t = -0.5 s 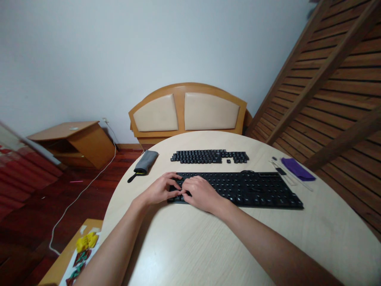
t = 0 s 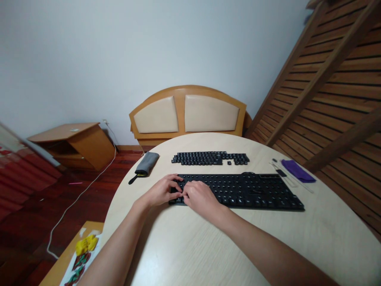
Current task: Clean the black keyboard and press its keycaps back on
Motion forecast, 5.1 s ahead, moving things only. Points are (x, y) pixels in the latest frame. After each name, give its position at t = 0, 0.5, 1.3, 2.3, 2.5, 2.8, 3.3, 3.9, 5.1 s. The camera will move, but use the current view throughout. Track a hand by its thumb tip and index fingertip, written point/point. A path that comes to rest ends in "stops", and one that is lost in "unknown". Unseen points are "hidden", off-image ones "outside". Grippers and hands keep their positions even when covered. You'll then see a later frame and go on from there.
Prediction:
black keycap: hidden hidden (182, 167) (188, 191) (187, 191) (187, 193) stops
right hand: (186, 195)/(185, 198) (186, 181)/(185, 181) (182, 169)/(181, 168) (190, 192)/(187, 191) (190, 192)/(187, 192) stops

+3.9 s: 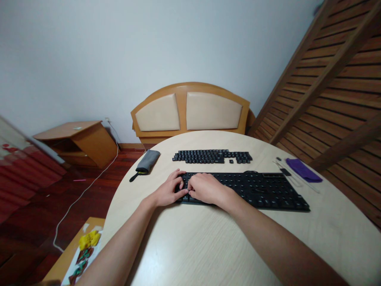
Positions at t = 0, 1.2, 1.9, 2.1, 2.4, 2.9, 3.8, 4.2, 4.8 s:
black keycap: hidden hidden hidden hidden (185, 162) (185, 163) (192, 189) stops
left hand: (187, 192)/(181, 191) (188, 193)/(182, 191) (187, 193)/(182, 191) (187, 192)/(183, 191) (187, 192)/(182, 191) (187, 192)/(187, 184) (189, 192)/(190, 178) stops
right hand: (190, 190)/(191, 192) (190, 190)/(190, 191) (193, 174)/(189, 170) (189, 168)/(185, 164) (187, 163)/(183, 161) (186, 164)/(184, 164) (194, 191)/(190, 190) (192, 193)/(189, 191) (191, 192)/(190, 189)

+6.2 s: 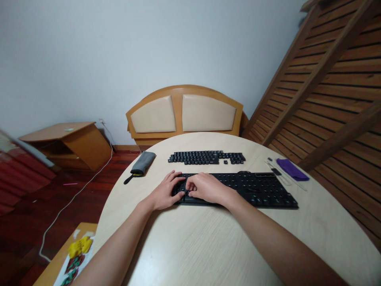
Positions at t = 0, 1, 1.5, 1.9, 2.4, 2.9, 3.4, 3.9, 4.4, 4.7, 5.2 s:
black keycap: hidden hidden hidden hidden (186, 163) (186, 162) (186, 171) (195, 188) (196, 192) stops
left hand: (183, 193)/(185, 181) (183, 193)/(186, 180) (184, 193)/(186, 180) (183, 194)/(185, 180) (184, 194)/(186, 180) (184, 193)/(186, 180) (183, 194)/(186, 180) (190, 197)/(195, 189) (188, 192)/(194, 190) (189, 193)/(195, 191) (194, 193)/(194, 195)
right hand: (191, 193)/(188, 192) (191, 193)/(188, 194) (190, 192)/(189, 195) (191, 192)/(189, 195) (192, 175)/(191, 174) (188, 164)/(186, 160) (188, 172)/(187, 170) (198, 189)/(195, 186) (198, 194)/(196, 192) stops

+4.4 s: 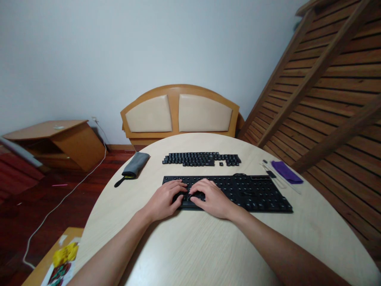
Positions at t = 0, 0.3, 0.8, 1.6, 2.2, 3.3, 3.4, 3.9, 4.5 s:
right hand: (192, 198)/(190, 196) (192, 198)/(190, 196) (192, 199)/(191, 196) (193, 199)/(191, 197) (191, 199)/(191, 197) (191, 199)/(191, 197) (191, 199)/(191, 197) (191, 199)/(192, 198) (198, 210)/(194, 179)

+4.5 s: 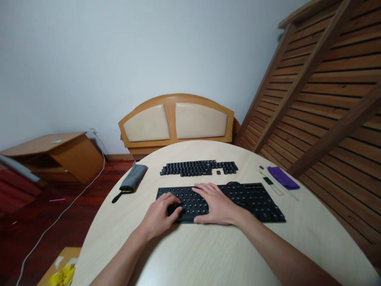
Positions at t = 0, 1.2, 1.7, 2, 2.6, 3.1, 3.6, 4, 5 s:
left hand: (179, 207)/(180, 206) (183, 192)/(184, 190) (186, 209)/(187, 208) stops

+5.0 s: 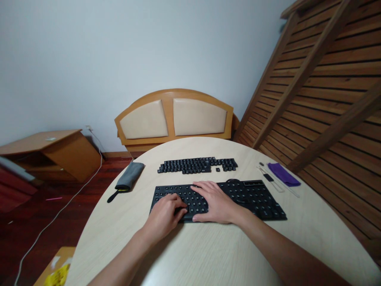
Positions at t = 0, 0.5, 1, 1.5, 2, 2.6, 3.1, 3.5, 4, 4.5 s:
black keycap: hidden (184, 172) (184, 172) (183, 171) (192, 186) (193, 201) (191, 205) stops
left hand: (184, 209)/(187, 209) (185, 207)/(186, 206) (185, 207)/(185, 190) (186, 206)/(184, 189) (185, 205)/(184, 186) (184, 206)/(184, 190) unknown
right hand: (194, 222)/(190, 188) (194, 223)/(190, 188) (191, 194)/(190, 190) (184, 173)/(183, 171) (192, 188)/(191, 187) (194, 202)/(191, 202) (192, 206)/(191, 206) (192, 207)/(193, 207) (195, 206)/(193, 207) (197, 206)/(193, 207)

